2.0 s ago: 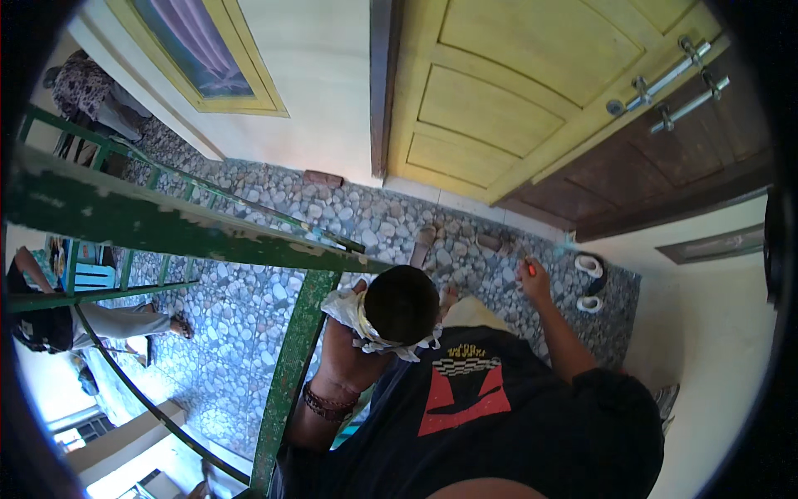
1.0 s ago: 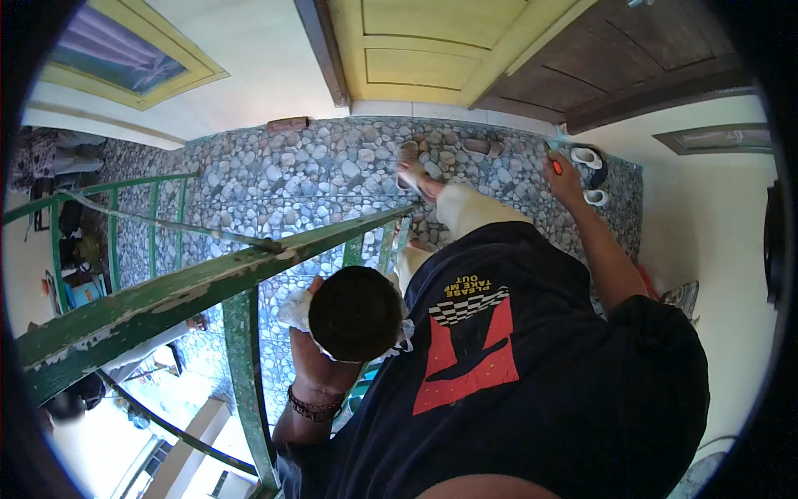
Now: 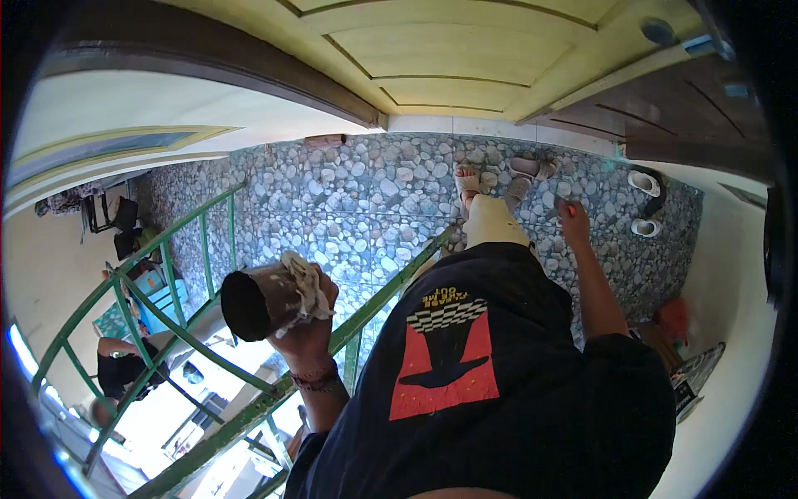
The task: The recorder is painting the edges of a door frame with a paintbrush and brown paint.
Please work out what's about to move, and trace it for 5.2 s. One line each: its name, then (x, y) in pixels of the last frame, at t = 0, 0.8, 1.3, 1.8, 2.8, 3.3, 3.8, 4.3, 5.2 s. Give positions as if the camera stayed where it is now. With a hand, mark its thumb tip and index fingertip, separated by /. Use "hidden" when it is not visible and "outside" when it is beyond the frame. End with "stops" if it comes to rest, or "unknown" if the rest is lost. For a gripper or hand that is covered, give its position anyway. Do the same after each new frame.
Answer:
paint can wrapped in a white rag: (271, 299) (290, 135) (231, 123) (249, 129) (154, 156) (134, 159) (145, 164) (174, 141) (174, 144)
paintbrush with orange-tipped handle: (564, 208) (557, 176) (499, 107) (197, 95) (79, 220) (79, 239) (91, 251) (84, 244) (90, 234)
left hand: (258, 296)/(288, 257) (263, 125)/(313, 100) (223, 142)/(249, 94) (215, 132)/(260, 100) (142, 128)/(154, 121) (116, 128)/(133, 108) (122, 131)/(143, 110) (152, 113)/(173, 106) (154, 116)/(177, 110)
right hand: (561, 202)/(564, 204) (563, 173)/(564, 174) (538, 139)/(540, 132) (86, 182)/(167, 12) (77, 238)/(71, 231) (89, 249)/(71, 250) (103, 257)/(82, 259) (96, 257)/(79, 260) (105, 267)/(88, 267)

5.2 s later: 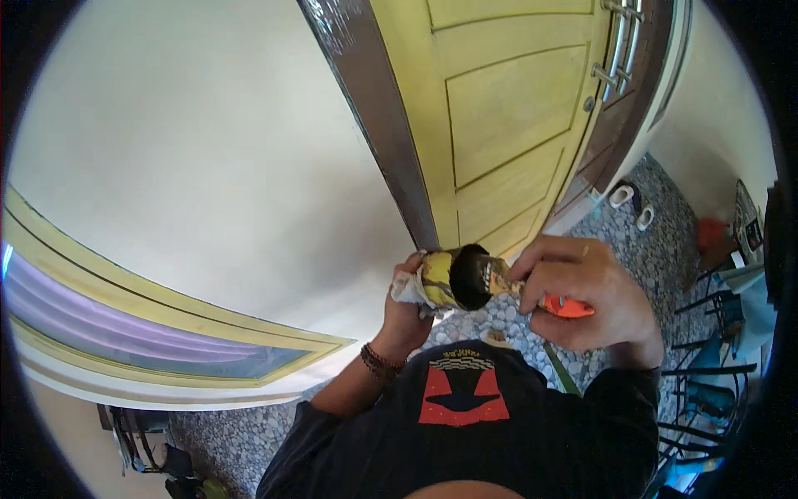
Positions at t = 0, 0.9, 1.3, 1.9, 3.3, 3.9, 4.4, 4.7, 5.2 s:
paint can wrapped in a white rag: (446, 278) (468, 266) (482, 255) (473, 245) (376, 337) stops
paintbrush with orange-tipped handle: (514, 284) (545, 253) (549, 234) (586, 208) (446, 174) (431, 171) (441, 170) (429, 168) (429, 182)
left hand: (413, 258)/(438, 249) (430, 250)/(447, 240) (454, 255)/(455, 234) (454, 248)/(450, 230) (373, 325)/(393, 321) (386, 338)/(395, 325) (368, 322)/(388, 314) (369, 325)/(389, 317) (365, 326)/(390, 324)
right hand: (539, 313)/(544, 299) (566, 271)/(569, 259) (559, 254)/(570, 235) (630, 200)/(626, 193) (473, 220)/(486, 206) (453, 209)/(467, 202) (465, 216)/(478, 206) (450, 210)/(464, 199) (446, 222)/(458, 213)

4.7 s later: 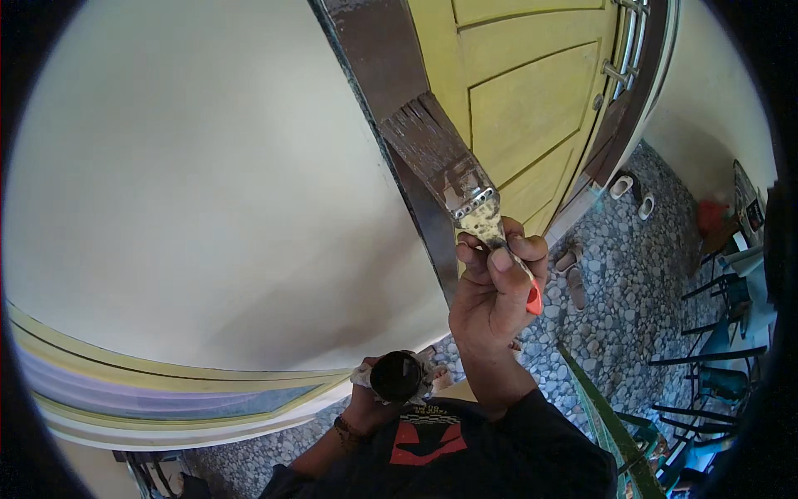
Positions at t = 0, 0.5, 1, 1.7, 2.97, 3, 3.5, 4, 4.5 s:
paint can wrapped in a white rag: (398, 377) (396, 381) (394, 387) (391, 392) (384, 393) stops
paintbrush with orange-tipped handle: (471, 206) (467, 219) (465, 232) (466, 245) (467, 263) (467, 263) (464, 268) (462, 274) (460, 278)
left hand: (393, 367)/(414, 355) (388, 367)/(414, 360) (380, 370)/(409, 366) (413, 411)/(414, 380) (378, 376)/(402, 371) (375, 374)/(402, 370) (369, 370)/(402, 372) (402, 397)/(404, 389) (382, 377)/(409, 379)
right hand: (503, 259)/(514, 241) (492, 268)/(503, 254) (486, 274)/(499, 261) (485, 282)/(497, 269) (484, 290)/(492, 281) (484, 290)/(492, 281) (478, 296)/(487, 289) (475, 301)/(482, 297) (472, 303)/(478, 299)

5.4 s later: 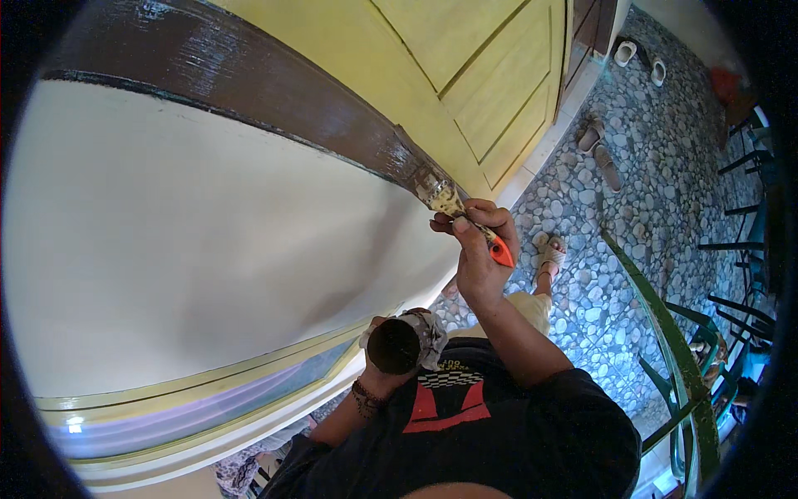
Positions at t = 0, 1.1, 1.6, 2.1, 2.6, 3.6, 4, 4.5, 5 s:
paint can wrapped in a white rag: (400, 344) (404, 346) (406, 347) (407, 346) (410, 344) (407, 340) (429, 329) (475, 302) (498, 264)
paintbrush with orange-tipped handle: (443, 196) (447, 199) (453, 203) (455, 206) (458, 206) (548, 238) (559, 202) (543, 187) (529, 173)
left hand: (405, 328)/(428, 319) (390, 318)/(423, 311) (398, 317)/(428, 312) (396, 313)/(433, 314) (400, 314)/(435, 314) (398, 313)/(435, 312) (419, 300)/(454, 297) (461, 279)/(492, 279) (501, 265)/(510, 256)
right hand: (464, 223)/(471, 216) (464, 224)/(473, 221) (470, 224)/(479, 220) (472, 226)/(478, 223) (474, 227)/(482, 227) (564, 251)/(567, 247) (574, 217)/(577, 212) (565, 205)/(568, 199) (559, 198)/(562, 181)

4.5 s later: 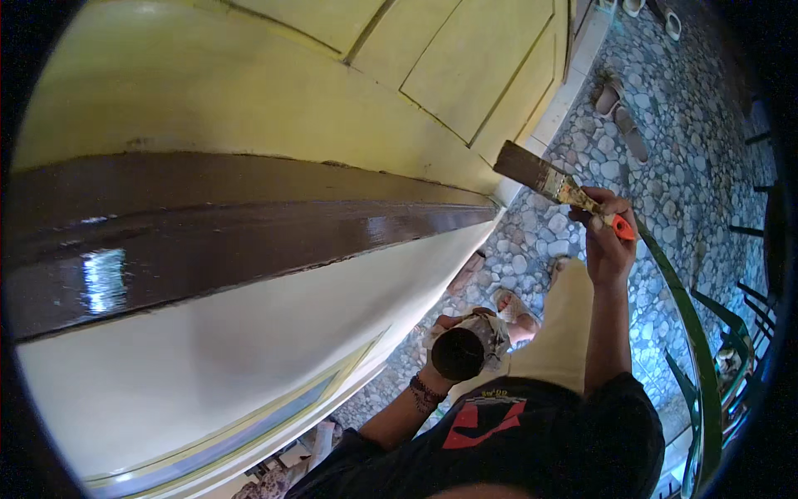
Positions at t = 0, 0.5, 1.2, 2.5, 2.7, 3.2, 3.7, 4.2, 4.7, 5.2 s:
paint can wrapped in a white rag: (464, 348) (505, 273) (506, 269) (512, 259) (512, 261) (513, 257) (513, 262) (514, 264) (510, 270) (504, 271)
paintbrush with orange-tipped handle: (562, 188) (538, 172) (532, 239) (408, 280) (403, 272) (396, 284) (407, 259) (419, 254) (429, 248) (437, 242)
left hand: (445, 318)/(489, 314) (508, 274)/(520, 261) (521, 273)/(515, 256) (505, 259)/(514, 248) (517, 264)/(519, 250) (508, 258)/(518, 244) (507, 263)/(519, 246) (497, 260)/(514, 248) (499, 268)/(511, 257) (497, 270)/(504, 255)
right hand: (597, 219)/(601, 208) (591, 219)/(594, 184) (553, 255)/(571, 251) (422, 271)/(446, 281) (420, 264)/(443, 273) (414, 274)/(436, 282) (423, 256)/(439, 262) (433, 255)/(446, 263) (440, 251)/(452, 259) (448, 248)/(459, 255)

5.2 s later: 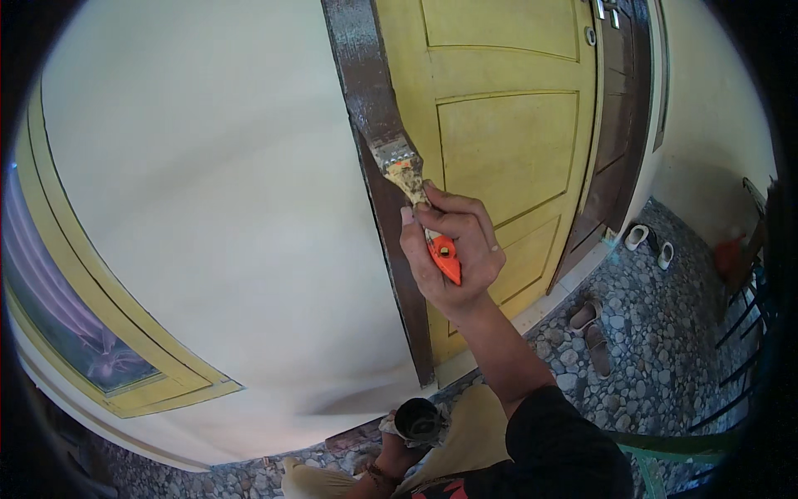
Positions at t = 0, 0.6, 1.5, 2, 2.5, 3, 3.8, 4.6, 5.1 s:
paint can wrapped in a white rag: (418, 422) (422, 424) (426, 429) (428, 430) (429, 432) (428, 432) (415, 433) (418, 438) (420, 439)
paintbrush with orange-tipped handle: (409, 181) (414, 208) (420, 233) (425, 249) (426, 258) (467, 274) (467, 282) (433, 262) (419, 256)
left hand: (411, 416)/(426, 406) (404, 412)/(426, 407) (422, 426)/(436, 411) (441, 434)/(445, 416) (412, 422)/(439, 414) (445, 439)/(442, 417) (429, 437)/(430, 423) (437, 444)/(433, 426) (397, 427)/(425, 418)
right hand: (410, 216)/(423, 214) (415, 242)/(430, 242) (422, 264)/(436, 265) (428, 280)/(442, 278) (431, 290)/(444, 289) (474, 308)/(487, 303) (472, 322)/(481, 310) (442, 305)/(433, 301) (429, 296)/(418, 290)

